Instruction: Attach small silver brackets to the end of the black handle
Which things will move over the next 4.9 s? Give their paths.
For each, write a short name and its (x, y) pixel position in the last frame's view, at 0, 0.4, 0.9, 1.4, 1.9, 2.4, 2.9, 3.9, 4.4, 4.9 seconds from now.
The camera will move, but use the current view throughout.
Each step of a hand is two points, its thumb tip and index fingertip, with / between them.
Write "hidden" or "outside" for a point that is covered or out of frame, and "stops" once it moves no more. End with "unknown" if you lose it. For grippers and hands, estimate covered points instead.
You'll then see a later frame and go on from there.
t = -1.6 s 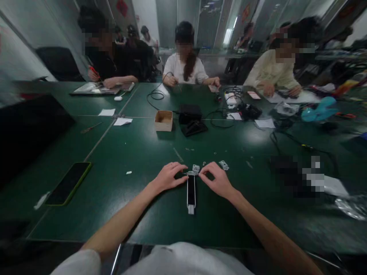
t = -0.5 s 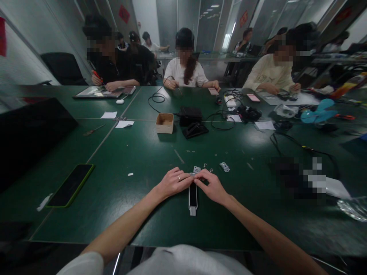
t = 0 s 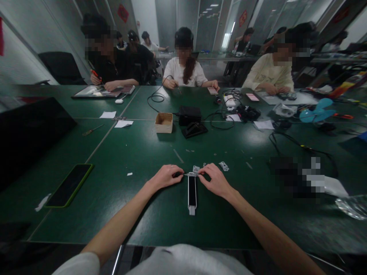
left hand: (182, 176)/(184, 174) (183, 177)/(185, 175) (185, 177)/(187, 174) (185, 178)/(188, 174) (185, 178)/(188, 174) (185, 178)/(188, 174) (185, 178)/(188, 174) (188, 178)/(189, 173) (192, 185)/(194, 180) (189, 181)/(192, 177)
right hand: (200, 175)/(198, 174) (199, 177)/(197, 176) (199, 177)/(196, 176) (218, 164)/(215, 163) (214, 173)/(211, 171) (215, 169)/(212, 167) (211, 172)/(211, 171) (203, 175)/(203, 175) (195, 180)/(200, 182) (195, 180)/(196, 179)

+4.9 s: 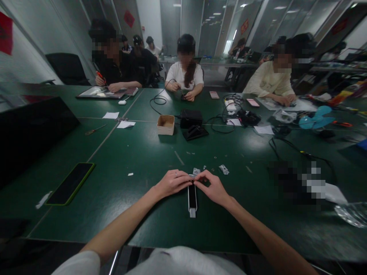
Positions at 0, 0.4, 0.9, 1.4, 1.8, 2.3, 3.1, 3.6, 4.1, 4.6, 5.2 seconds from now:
left hand: (189, 184)/(192, 179) (183, 178)/(184, 176) (184, 179)/(185, 177) (185, 179)/(187, 176) (186, 179)/(187, 176) (186, 179)/(187, 177) (186, 179)/(187, 172) (191, 186)/(194, 180) (191, 185)/(193, 180) (182, 175)/(183, 173) (184, 180)/(185, 178)
right hand: (195, 182)/(196, 181) (203, 178)/(201, 176) (201, 179)/(199, 179) (200, 180)/(198, 180) (200, 180)/(199, 180) (214, 172)/(213, 172) (213, 178)/(213, 180) (195, 181)/(194, 182) (194, 183)/(192, 182) (201, 176)/(198, 176) (199, 178)/(196, 178)

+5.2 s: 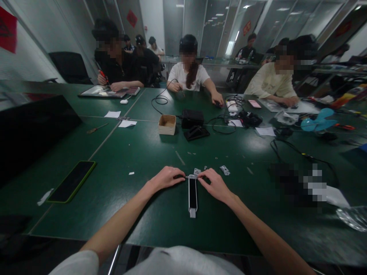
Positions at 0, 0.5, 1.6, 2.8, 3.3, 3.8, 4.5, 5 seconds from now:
left hand: (185, 180)/(186, 178) (187, 180)/(188, 175) (188, 182)/(189, 173) (193, 185)/(195, 180) (181, 178)/(182, 176) (183, 179)/(184, 177) (183, 179)/(184, 177) (186, 179)/(187, 177)
right hand: (199, 179)/(197, 178) (210, 168)/(207, 166) (216, 165)/(217, 166) (195, 180)/(197, 178) (203, 176)/(200, 176) (202, 180)/(199, 180) stops

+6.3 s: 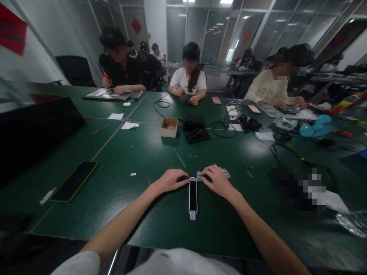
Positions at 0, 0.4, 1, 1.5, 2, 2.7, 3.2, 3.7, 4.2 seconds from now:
small silver bracket: (200, 176) (200, 176) (201, 177) (201, 177) (195, 177) (184, 176) (184, 177) (186, 180) (182, 180)
left hand: (188, 182)/(189, 178) (188, 182)/(189, 178) (188, 182)/(189, 179) (188, 181)/(189, 178) (191, 181)/(192, 175) (183, 177)/(186, 178) (182, 177)/(185, 177) (184, 180)/(186, 180) (184, 182)/(185, 179)
right hand: (202, 178)/(201, 176) (202, 177)/(200, 176) (210, 173)/(208, 172) (206, 178)/(202, 177) (203, 180)/(197, 180) (203, 181)/(201, 181) stops

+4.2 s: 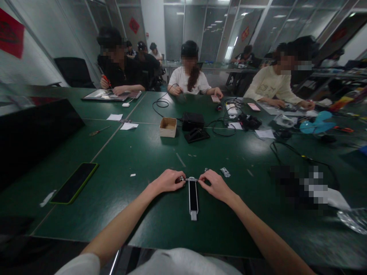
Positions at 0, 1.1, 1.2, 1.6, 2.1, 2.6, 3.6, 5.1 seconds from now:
small silver bracket: (225, 172) (224, 174) (224, 175) (209, 180) (202, 181) stops
right hand: (201, 181)/(200, 182) (223, 178)/(220, 170) (222, 179)/(220, 173) (207, 185)/(205, 178) (201, 183)/(198, 176) (201, 183)/(198, 175) (214, 173)/(213, 174) (208, 174)/(205, 172)

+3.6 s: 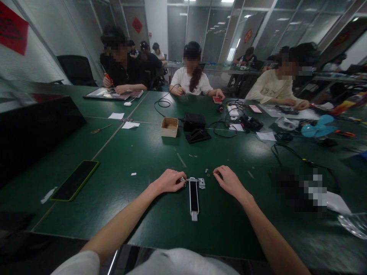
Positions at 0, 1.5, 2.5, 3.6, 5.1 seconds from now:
left hand: (185, 181)/(186, 180) (184, 181)/(185, 180) (190, 183)/(190, 182) (192, 186)/(191, 183) (185, 182)/(185, 180)
right hand: (215, 174)/(213, 175) (209, 174)/(206, 173) (196, 185)/(192, 184) (196, 185)/(191, 184) (201, 182)/(200, 183)

